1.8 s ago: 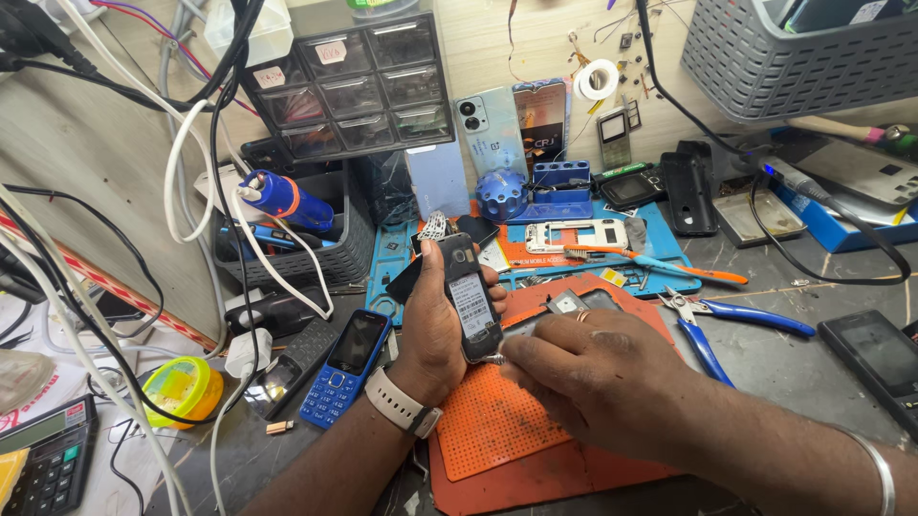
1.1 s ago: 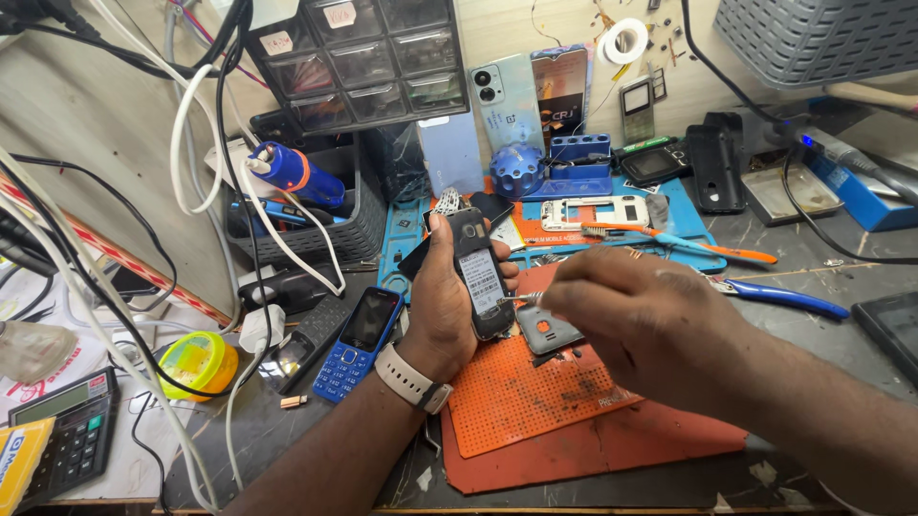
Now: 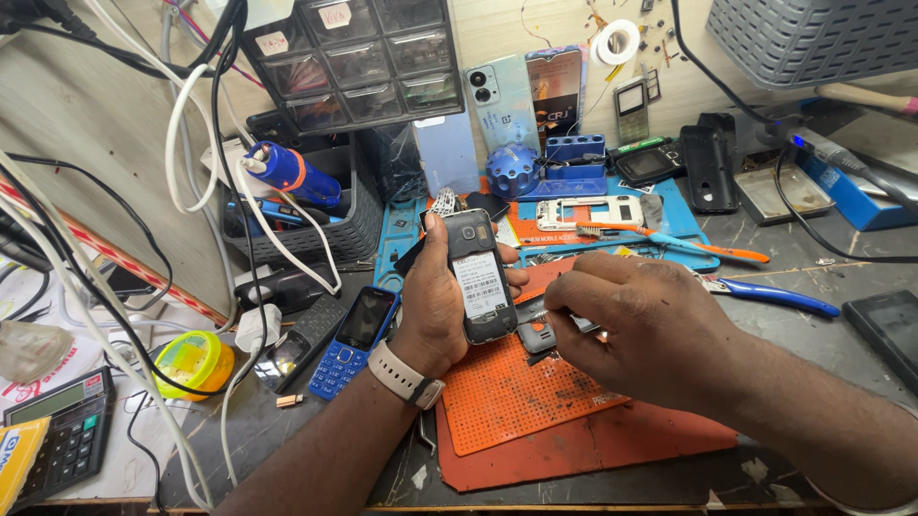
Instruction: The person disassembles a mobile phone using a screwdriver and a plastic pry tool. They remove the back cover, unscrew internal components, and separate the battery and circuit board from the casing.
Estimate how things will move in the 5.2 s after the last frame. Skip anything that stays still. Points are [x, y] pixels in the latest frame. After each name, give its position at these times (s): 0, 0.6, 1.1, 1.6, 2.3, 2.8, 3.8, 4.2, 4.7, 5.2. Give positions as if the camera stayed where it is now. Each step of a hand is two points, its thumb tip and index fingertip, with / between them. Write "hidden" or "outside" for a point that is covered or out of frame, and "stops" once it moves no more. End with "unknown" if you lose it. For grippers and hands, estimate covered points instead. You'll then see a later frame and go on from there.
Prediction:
black keypad phone with exposed white label: [480, 277] [476, 276] [474, 275] [469, 274] [474, 274] [469, 266] [470, 259] [456, 258] [455, 254] [452, 251]
silver precision screwdriver: [591, 328] hidden hidden hidden hidden [559, 299] [559, 292] [549, 289] [547, 285] [545, 282]
left hand: [422, 219]/[491, 228] [424, 216]/[481, 230] [420, 217]/[480, 234] [419, 215]/[475, 229] [420, 214]/[481, 229] [407, 217]/[472, 217] [406, 213]/[479, 212] [383, 208]/[479, 220] stops
right hand: [562, 327]/[567, 317] [557, 327]/[573, 318] [549, 332]/[543, 316] [556, 341]/[537, 331] [544, 322]/[526, 303] [551, 319]/[527, 278] [555, 305]/[531, 276] [538, 309]/[520, 274] [546, 291]/[543, 262] [550, 285]/[537, 262]

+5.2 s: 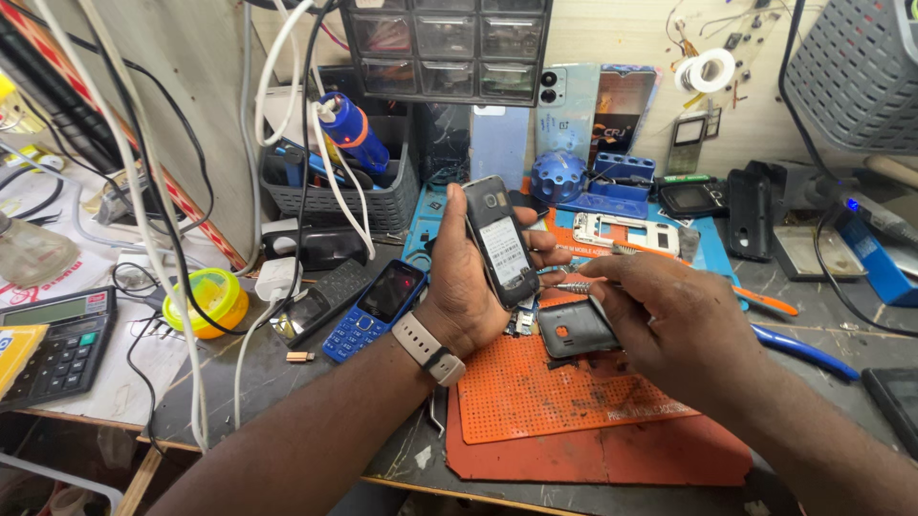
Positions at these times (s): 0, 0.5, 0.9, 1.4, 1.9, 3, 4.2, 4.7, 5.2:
black keypad phone with exposed white label: [501, 244] [503, 246] [502, 245] [502, 247] [502, 247] [502, 249] [510, 256] [519, 261] [520, 261]
left hand: [445, 191]/[532, 217] [443, 191]/[531, 215] [444, 192]/[532, 218] [448, 189]/[532, 217] [446, 192]/[534, 218] [447, 191]/[534, 220] [459, 189]/[543, 224] [479, 195]/[555, 228] [474, 193]/[556, 230]
right hand: [599, 294]/[589, 270] [591, 308]/[583, 266] [598, 297]/[585, 276] [591, 313]/[581, 272] [596, 297]/[592, 266] [593, 313]/[585, 274] [592, 309]/[598, 290] [582, 310]/[584, 292] [579, 314]/[583, 298]

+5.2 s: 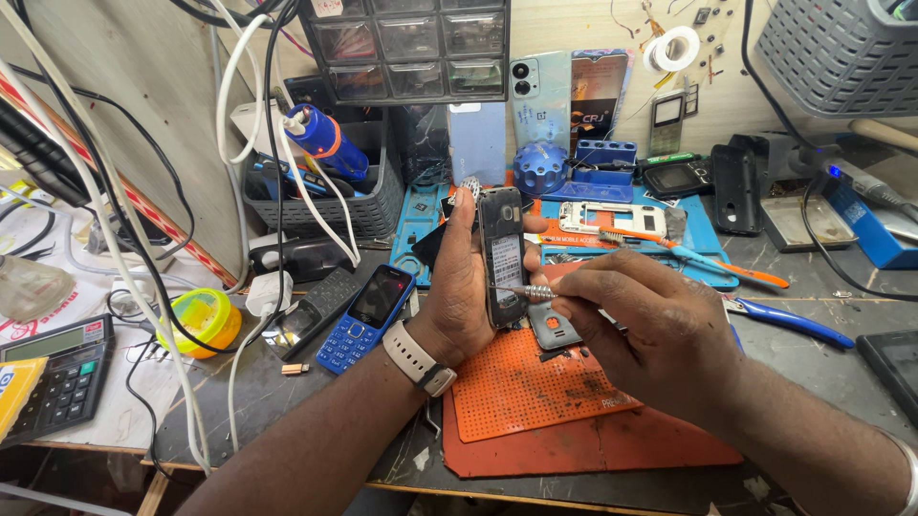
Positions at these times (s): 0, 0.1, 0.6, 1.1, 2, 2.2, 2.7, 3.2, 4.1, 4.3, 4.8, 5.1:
black keypad phone with exposed white label: [503, 257] [503, 256] [504, 257] [503, 260] [506, 261] [506, 261] [498, 260] [534, 269] [522, 279] [514, 283] [511, 267] [519, 237]
silver precision screwdriver: [574, 300] [573, 299] [572, 299] [554, 302] [574, 304] [572, 299] [615, 267] [606, 289] [598, 298] [593, 304] [587, 310] [626, 278]
left hand: [453, 191]/[538, 223] [451, 192]/[539, 225] [456, 194]/[539, 223] [456, 198]/[538, 223] [458, 198]/[540, 223] [464, 199]/[537, 227] [465, 195]/[521, 230] [542, 235]/[550, 233] [517, 219]/[539, 237] [489, 206]/[543, 231] [455, 196]/[531, 200] [542, 241]/[562, 260]
right hand: [561, 307]/[564, 290] [564, 305]/[569, 292] [564, 310]/[562, 296] [564, 325]/[555, 295] [566, 323]/[553, 286] [568, 311]/[559, 291] [609, 274]/[618, 270] [566, 305]/[560, 311] [584, 305]/[588, 304] [571, 317]/[575, 299] [539, 336]/[560, 275] [571, 294]/[580, 264]

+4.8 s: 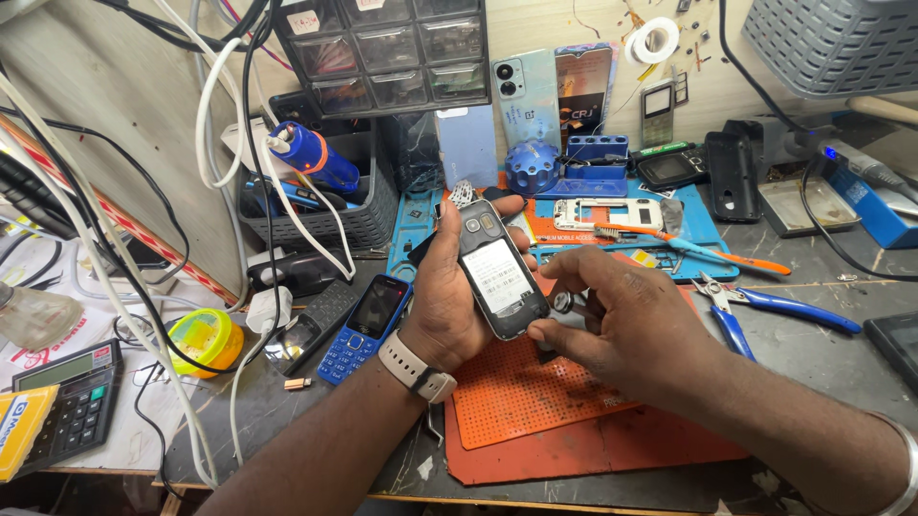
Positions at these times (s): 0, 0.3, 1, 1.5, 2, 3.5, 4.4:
black keypad phone with exposed white label: [498, 269] [504, 239] [498, 256] [497, 257] [497, 245] [502, 245] [493, 245]
silver precision screwdriver: [575, 308] [612, 274] [633, 260] [629, 256] [618, 266] [572, 306] [542, 341]
left hand: [436, 203]/[514, 202] [525, 242]/[549, 259] [543, 265]/[568, 259] [543, 262]/[569, 253] [545, 262]/[555, 269] [521, 233]/[545, 264] [527, 233]/[534, 273]
right hand: [529, 338]/[547, 275] [558, 294]/[566, 263] [574, 275]/[575, 270] [574, 273]/[576, 271] [576, 283]/[581, 272] [542, 325]/[543, 294] [554, 331]/[541, 297]

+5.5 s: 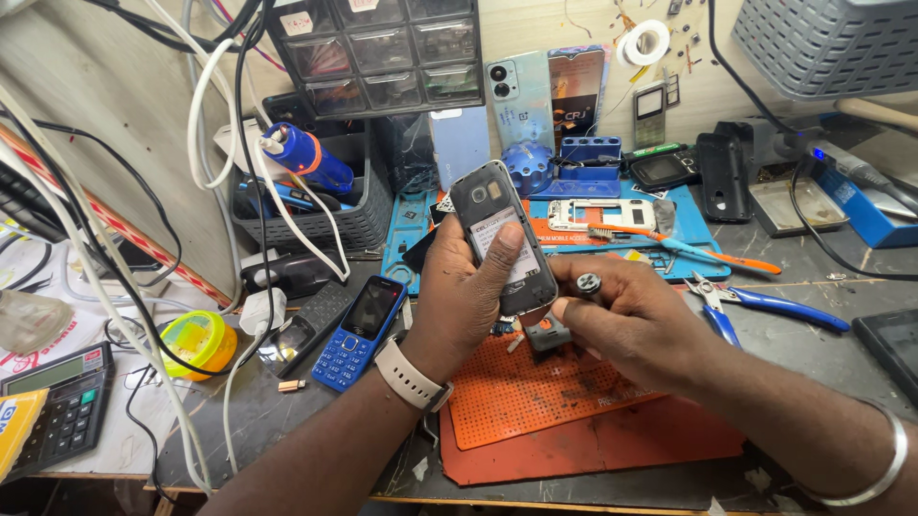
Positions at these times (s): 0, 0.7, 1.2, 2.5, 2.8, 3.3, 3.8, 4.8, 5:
black keypad phone with exposed white label: [502, 238] [509, 232] [516, 238] [567, 299] [525, 251] [517, 238] [509, 239] [510, 266] [505, 246]
silver precision screwdriver: [592, 290] [594, 289] [587, 282] [639, 238] [628, 237] [579, 297] [594, 289] [610, 296] [598, 297]
left hand: [514, 231]/[511, 220] [527, 239]/[512, 221] [530, 245]/[540, 254] [577, 332]/[574, 304] [538, 251]/[551, 254] [485, 224]/[532, 226] [522, 256]/[499, 216] [551, 291]/[532, 243] [541, 286]/[509, 205]
right hand: [557, 310]/[523, 292] [560, 300]/[530, 289] [576, 308]/[553, 297] [597, 242]/[580, 245] [574, 253]/[571, 236] [555, 314]/[546, 272] [567, 283]/[588, 269] [576, 285]/[605, 275] [563, 289]/[590, 278]

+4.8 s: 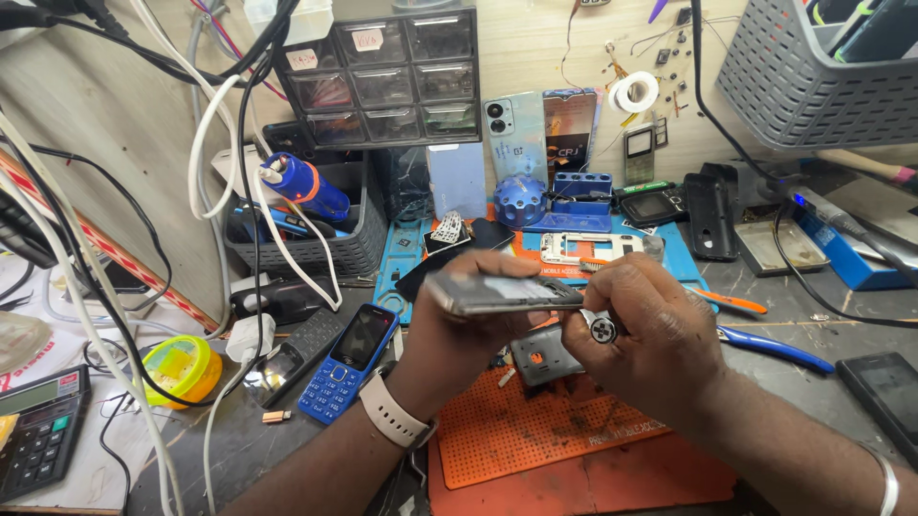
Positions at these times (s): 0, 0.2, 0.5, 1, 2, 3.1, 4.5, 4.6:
black keypad phone with exposed white label: [505, 294] [501, 274] [504, 281] [515, 288] [524, 300] [490, 262] [478, 257] [479, 257]
silver precision screwdriver: [602, 327] [591, 327] [583, 338] [586, 328] [585, 315] [594, 311] [641, 258] [641, 259]
left hand: [546, 320]/[527, 272] [535, 315]/[505, 234] [534, 324]/[512, 234] [544, 333]/[534, 259] [547, 359]/[553, 284] [493, 265]/[497, 238] [498, 279]/[479, 229] [500, 280]/[480, 229]
right hand: [570, 314]/[599, 306] [557, 318]/[583, 309] [557, 331]/[547, 303] [553, 340]/[557, 319] [550, 370]/[578, 354] [552, 325]/[571, 303] [594, 274]/[596, 258] [591, 275]/[595, 261]

